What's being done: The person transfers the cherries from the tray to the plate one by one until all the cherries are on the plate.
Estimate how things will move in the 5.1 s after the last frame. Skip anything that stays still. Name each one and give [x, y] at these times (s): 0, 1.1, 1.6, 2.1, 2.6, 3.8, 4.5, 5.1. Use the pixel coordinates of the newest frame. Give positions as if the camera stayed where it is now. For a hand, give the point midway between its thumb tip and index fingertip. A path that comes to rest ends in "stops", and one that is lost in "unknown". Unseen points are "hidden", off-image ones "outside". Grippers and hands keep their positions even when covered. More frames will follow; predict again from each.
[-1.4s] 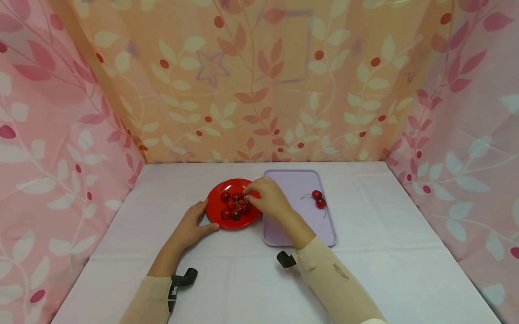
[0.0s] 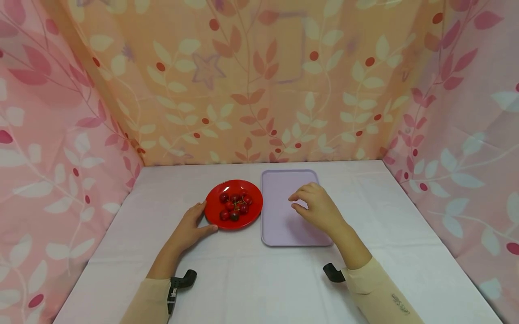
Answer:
red cherry with stem: [318, 203] [318, 203] [318, 203] [318, 202] [317, 202] [308, 206] [287, 200] [269, 195]
right hand: [291, 204] [319, 214] [321, 217] [320, 217] [318, 217] [313, 208] [294, 203] [275, 197]

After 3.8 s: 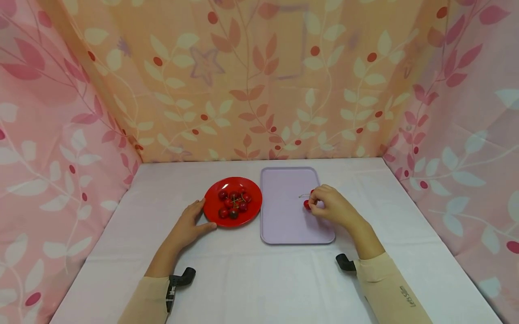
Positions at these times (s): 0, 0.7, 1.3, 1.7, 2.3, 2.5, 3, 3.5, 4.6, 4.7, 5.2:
red cherry with stem: [308, 204] [287, 199] [268, 193] [254, 190] [242, 186] [236, 187] [217, 202] stops
right hand: [312, 207] [294, 201] [275, 195] [258, 191] [233, 189] [227, 190] [217, 199] [219, 204] [240, 200] [243, 201] [257, 199]

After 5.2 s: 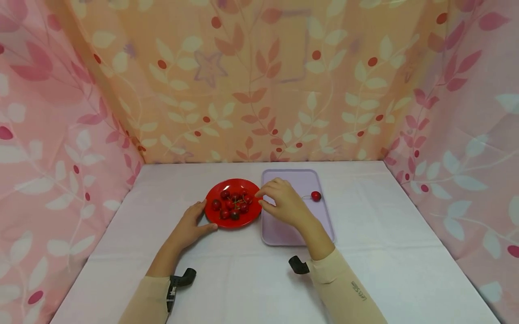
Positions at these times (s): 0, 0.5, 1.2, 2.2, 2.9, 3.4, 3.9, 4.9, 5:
red cherry with stem: [315, 196] hidden hidden hidden [310, 194] [302, 197] [294, 196] [282, 187] [281, 186]
right hand: [257, 201] [276, 190] [299, 190] [302, 199] [301, 195] [302, 192] [298, 190] [291, 183] [290, 182]

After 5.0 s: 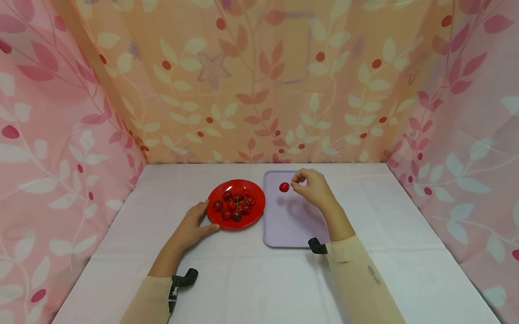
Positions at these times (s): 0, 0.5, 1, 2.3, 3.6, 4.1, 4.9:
red cherry with stem: [284, 187] [276, 182] [259, 177] [241, 190] [244, 191] [239, 192] [239, 192]
right hand: [292, 183] [284, 178] [269, 171] [242, 183] [248, 188] [251, 187] [275, 193]

